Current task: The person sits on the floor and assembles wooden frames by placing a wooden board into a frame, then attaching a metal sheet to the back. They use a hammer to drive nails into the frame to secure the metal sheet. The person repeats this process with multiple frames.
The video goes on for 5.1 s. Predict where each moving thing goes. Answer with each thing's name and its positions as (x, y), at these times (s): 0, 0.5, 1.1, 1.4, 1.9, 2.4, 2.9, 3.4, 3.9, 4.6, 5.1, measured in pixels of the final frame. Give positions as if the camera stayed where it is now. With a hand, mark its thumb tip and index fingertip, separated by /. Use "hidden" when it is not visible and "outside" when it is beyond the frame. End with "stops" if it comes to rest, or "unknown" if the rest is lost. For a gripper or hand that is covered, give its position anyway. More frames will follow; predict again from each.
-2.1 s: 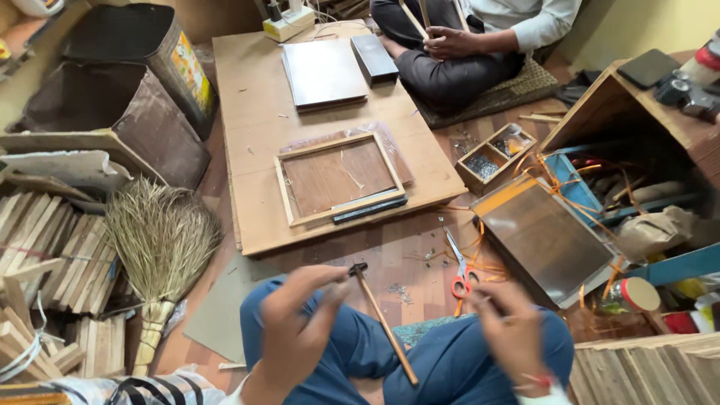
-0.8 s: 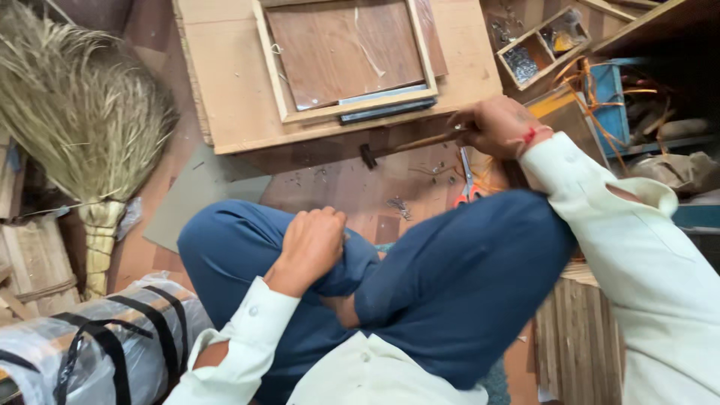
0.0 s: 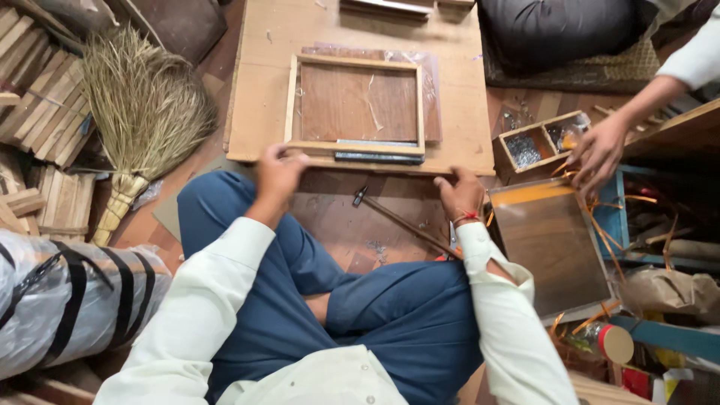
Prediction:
low wooden work table: (360, 68) (356, 27) (352, 48) (345, 50) (343, 70) (340, 111) stops
rectangular wooden frame: (356, 105) (356, 105) (356, 105) (356, 105) (356, 105) (334, 124) (347, 125) (354, 123) (350, 125) (347, 131) (347, 131)
left hand: (306, 162)/(293, 154) (253, 125)/(251, 127) (231, 133)/(230, 136) (228, 138)/(221, 139) (225, 154)/(218, 154) (293, 163)/(275, 131) (284, 156)/(276, 127) (291, 146)/(285, 128) (289, 141)/(275, 129) (339, 232)/(339, 226) (359, 255)/(367, 247)
right hand: (444, 176)/(460, 166) (480, 153)/(482, 145) (469, 171)/(474, 160) (469, 180)/(477, 169) (470, 195)/(477, 182) (398, 193)/(423, 171) (409, 177)/(422, 165) (414, 171)/(427, 160) (407, 176)/(422, 162) (542, 288)/(558, 288) (508, 277)/(511, 272)

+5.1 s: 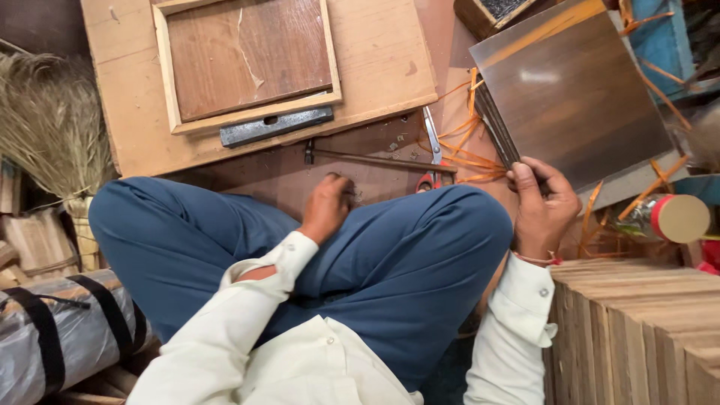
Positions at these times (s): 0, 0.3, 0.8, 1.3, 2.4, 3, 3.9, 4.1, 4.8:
rectangular wooden frame: (248, 56) (248, 56) (248, 56) (248, 56) (248, 56) (257, 108) (223, 113) (217, 115) (170, 124)
glossy brown sheet with orange stripe: (571, 99) (570, 100) (570, 91) (569, 99) outside (250, 37) (253, 44) stops
left hand: (341, 197)/(347, 185) (345, 198)/(347, 192) (347, 194)/(351, 190) (359, 186)/(355, 185) outside (213, 121)/(184, 93) (208, 125)/(189, 99) stops
right hand: (515, 169)/(519, 162) (432, 172)/(438, 156) (525, 168)/(561, 157) (549, 194)/(577, 175) (381, 42)/(366, 18) (355, 100)/(360, 69) (355, 99)/(360, 83) stops

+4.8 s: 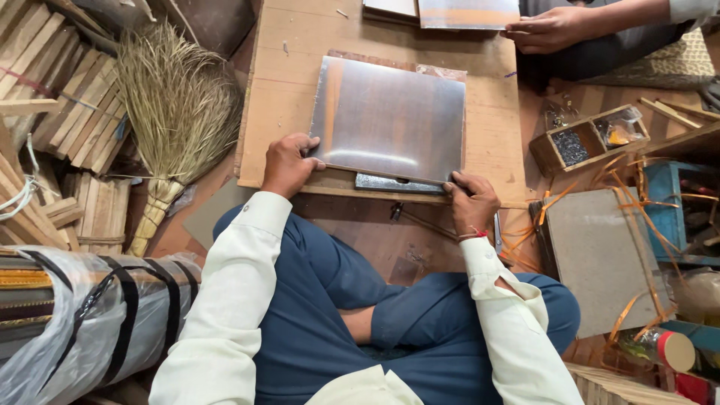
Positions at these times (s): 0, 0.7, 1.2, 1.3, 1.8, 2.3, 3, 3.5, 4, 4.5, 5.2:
rectangular wooden frame: (382, 174) (394, 179) (396, 181) (396, 181) (396, 181) (396, 181) (430, 75) (387, 171) (390, 175) (381, 176) hidden
glossy brown sheet with orange stripe: (388, 120) (388, 121) (390, 105) (389, 99) (414, 127) (390, 97) (386, 124) (379, 119) (383, 120) (379, 121) (376, 130)
left hand: (321, 164)/(315, 140) (321, 164)/(315, 140) (322, 125)/(300, 109) (331, 121)/(319, 111) (355, 37)/(352, 22) (329, 120)/(295, 82) (315, 168)/(310, 136) (308, 159)/(305, 133) (310, 160)/(305, 138) (308, 165)/(302, 143) (397, 245)/(401, 243)
right hand: (449, 184)/(457, 174) (447, 185)/(454, 175) (445, 179)/(453, 168) (442, 178)/(450, 167) (549, 148)/(600, 95) (469, 142)/(465, 132) (440, 197)/(451, 175) (437, 188)/(445, 172) (449, 188)/(450, 179) stops

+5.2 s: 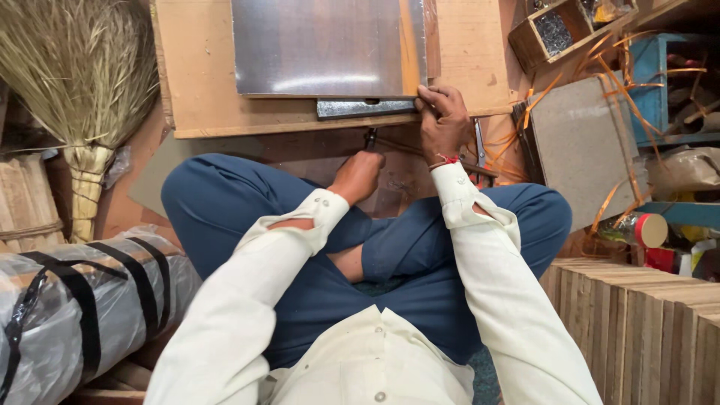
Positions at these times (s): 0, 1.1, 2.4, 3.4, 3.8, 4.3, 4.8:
small wooden-handled hammer: (416, 151) (416, 151) (478, 164) (441, 139) (432, 148) (424, 141) (459, 143)
glossy brown sheet with orange stripe: (330, 39) (332, 22) (329, 23) (329, 27) (330, 25) (330, 28) (331, 33)
left hand: (375, 172)/(379, 170) (404, 141)/(411, 138) (405, 87)/(410, 87) (403, 89)/(408, 93) (405, 87)/(408, 90) (393, 80)/(397, 82) (396, 81)/(399, 84)
right hand: (420, 100)/(422, 88) (430, 96)/(430, 88) (431, 159)/(432, 155) (434, 188)/(440, 174) (437, 185)/(442, 174) (435, 184)/(442, 170) (441, 186)/(448, 173)

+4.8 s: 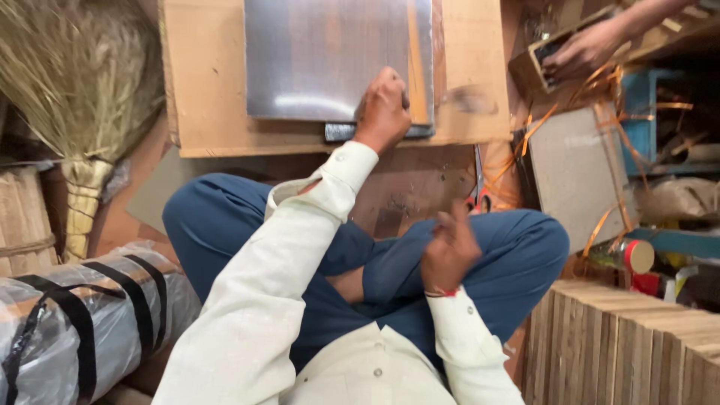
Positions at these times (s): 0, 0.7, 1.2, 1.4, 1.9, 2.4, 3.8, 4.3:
small wooden-handled hammer: (462, 174) (430, 168) (420, 167) stops
glossy brown sheet with orange stripe: (338, 56) (350, 53) (379, 58) (386, 74) (386, 75) (386, 75) (384, 54) (384, 59)
left hand: (399, 105)/(402, 108) (288, 116)/(274, 90) (322, 123)/(310, 102) (323, 130)/(311, 107) (388, 185)/(389, 182) (397, 194)/(397, 190) (311, 107)/(317, 102) (325, 116)/(328, 113)
right hand: (442, 211)/(449, 199) (427, 201)/(427, 198) (421, 201)/(422, 193) (422, 201)/(422, 197) (421, 203)/(414, 202) (420, 201)/(413, 199) (417, 199)/(417, 195) (418, 201)/(421, 197)

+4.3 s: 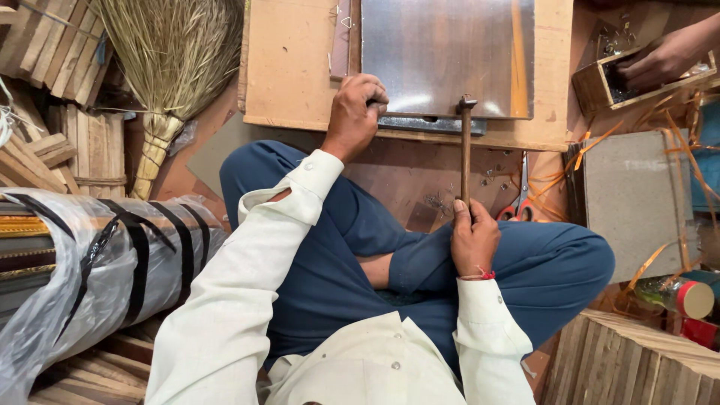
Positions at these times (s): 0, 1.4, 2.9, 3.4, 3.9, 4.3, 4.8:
small wooden-handled hammer: (466, 166) (426, 157) (499, 146) (489, 168) (483, 173) (480, 171) (464, 166)
glossy brown sheet with orange stripe: (447, 54) (443, 50) (445, 52) (424, 66) stops
left hand: (380, 104)/(383, 102) (383, 92)/(372, 101) (380, 91)/(371, 98) (386, 128)/(390, 121) (424, 191)/(427, 189) (433, 195)/(434, 195) (432, 177)/(440, 173)
right hand: (458, 201)/(462, 197) (435, 199)/(440, 184) (484, 194)/(487, 188) (478, 206)/(476, 196) (476, 206)/(469, 198) (473, 205)/(467, 194) (461, 205)/(464, 193)

